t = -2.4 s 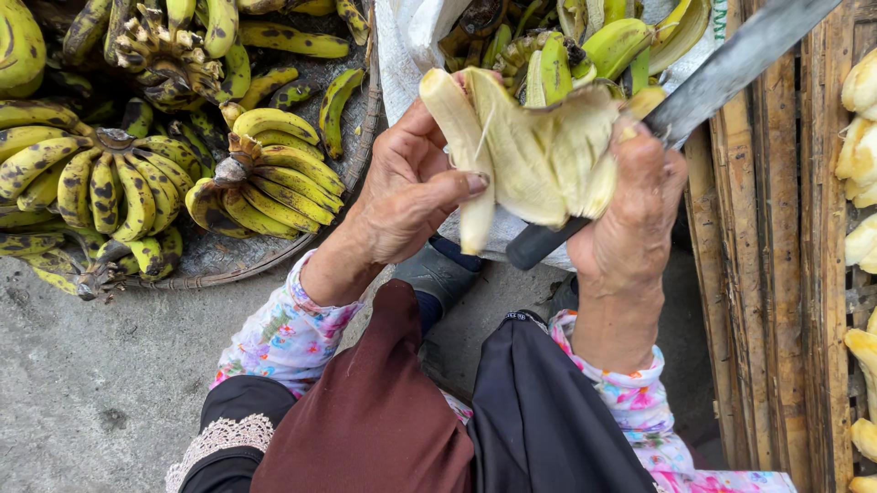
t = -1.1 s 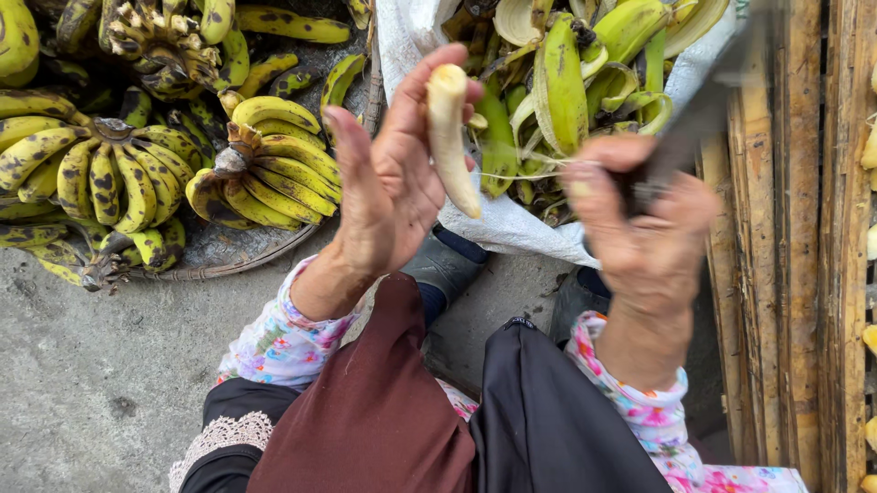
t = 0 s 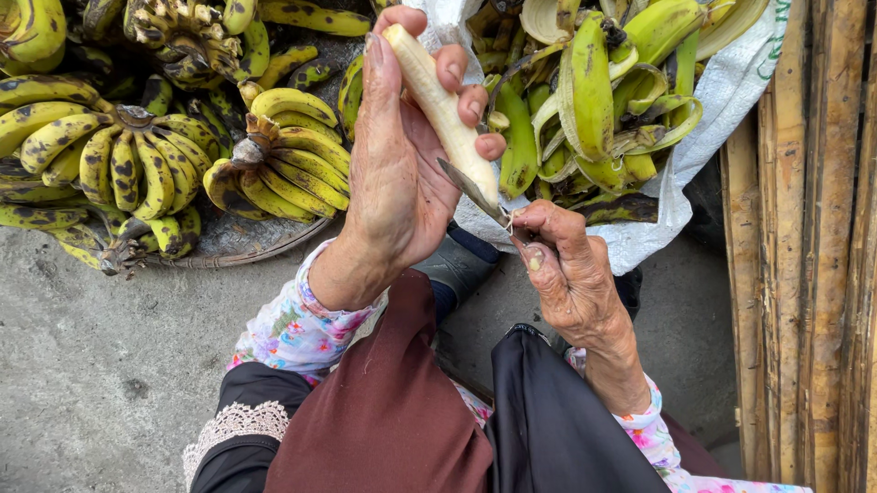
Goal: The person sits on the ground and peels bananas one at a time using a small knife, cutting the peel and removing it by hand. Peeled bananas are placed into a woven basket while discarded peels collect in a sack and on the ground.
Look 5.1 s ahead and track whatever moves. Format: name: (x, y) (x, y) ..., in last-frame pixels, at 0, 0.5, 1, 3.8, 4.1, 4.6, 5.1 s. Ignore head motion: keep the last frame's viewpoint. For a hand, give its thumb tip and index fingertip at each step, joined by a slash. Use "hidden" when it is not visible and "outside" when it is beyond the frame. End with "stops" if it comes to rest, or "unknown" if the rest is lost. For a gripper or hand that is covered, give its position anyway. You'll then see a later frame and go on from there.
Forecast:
knife with black handle: (482, 203) (459, 183) (464, 180) (708, 282) (701, 285) (508, 145) (505, 155)
long banana: (445, 116) (464, 146) (484, 182) hidden hidden hidden hidden
small spotted banana: hidden hidden hidden hidden hidden (458, 158) (490, 189)
left hand: (371, 49)/(416, 39) (412, 72)/(449, 74) (440, 103)/(483, 100) unknown
right hand: (530, 247)/(527, 215) (512, 234)/(522, 207) (506, 224)/(521, 202) (764, 268)/(760, 207) (768, 256)/(755, 192) (532, 219)/(561, 139) (523, 220)/(540, 180)

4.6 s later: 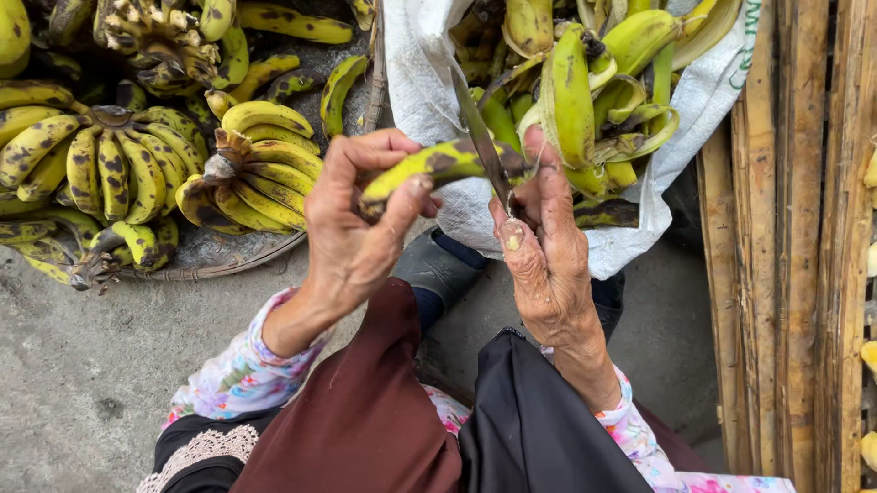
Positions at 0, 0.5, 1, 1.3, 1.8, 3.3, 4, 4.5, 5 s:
knife with black handle: (488, 153) (485, 164) (566, 146) (621, 153) (611, 156) (516, 167) (520, 144) (551, 160) (562, 164)
small spotted banana: (438, 167) (471, 198) (472, 184) (489, 202) (491, 210) (453, 109) (480, 146) (505, 186) (513, 196)
left hand: (417, 180)/(395, 163) (464, 223)/(442, 175) (474, 209)/(466, 150) (481, 221)/(484, 167) (480, 231)/(489, 178) (452, 134)/(443, 71) (469, 148)/(480, 94) (504, 200)/(519, 143) (506, 214)/(522, 140)
right hand: (513, 227)/(540, 148) (504, 228)/(521, 188) (532, 221)/(536, 172) (533, 216)/(537, 206) (528, 229)/(529, 208) (560, 234)/(556, 184) (513, 198)/(531, 152) (533, 205)/(539, 176) (539, 201)/(547, 167)

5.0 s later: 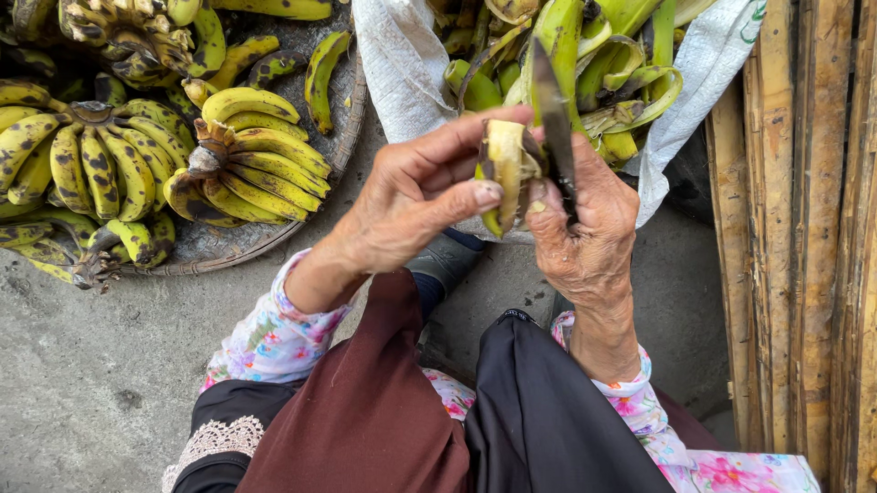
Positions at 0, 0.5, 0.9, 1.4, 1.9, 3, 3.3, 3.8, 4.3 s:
knife with black handle: (556, 134) (570, 120) (589, 115) (615, 110) (617, 110) (470, 191) (443, 180) (427, 158) (482, 169)
small spotted banana: (504, 173) (484, 143) (493, 164) (475, 162) (463, 165) (396, 99) (414, 126) (448, 177) (456, 166)
spotted banana peel: hidden (538, 148) (539, 156) (533, 139) (525, 150) (527, 68) stops
left hand: (496, 192)/(510, 110) (497, 169)/(484, 97) (491, 183)/(489, 110) (477, 159)/(463, 90) (470, 167)/(468, 88) (324, 43)/(358, 11) (349, 66)/(383, 53) (393, 105)/(435, 101) (470, 134)/(466, 100)
right hand: (532, 177)/(540, 139) (513, 194)/(539, 153) (526, 179)/(539, 162) (527, 183)/(531, 147) (518, 190)/(540, 159) (509, 227)/(502, 187) (498, 222)/(497, 186) (481, 211)/(494, 180) (495, 191)/(513, 145)

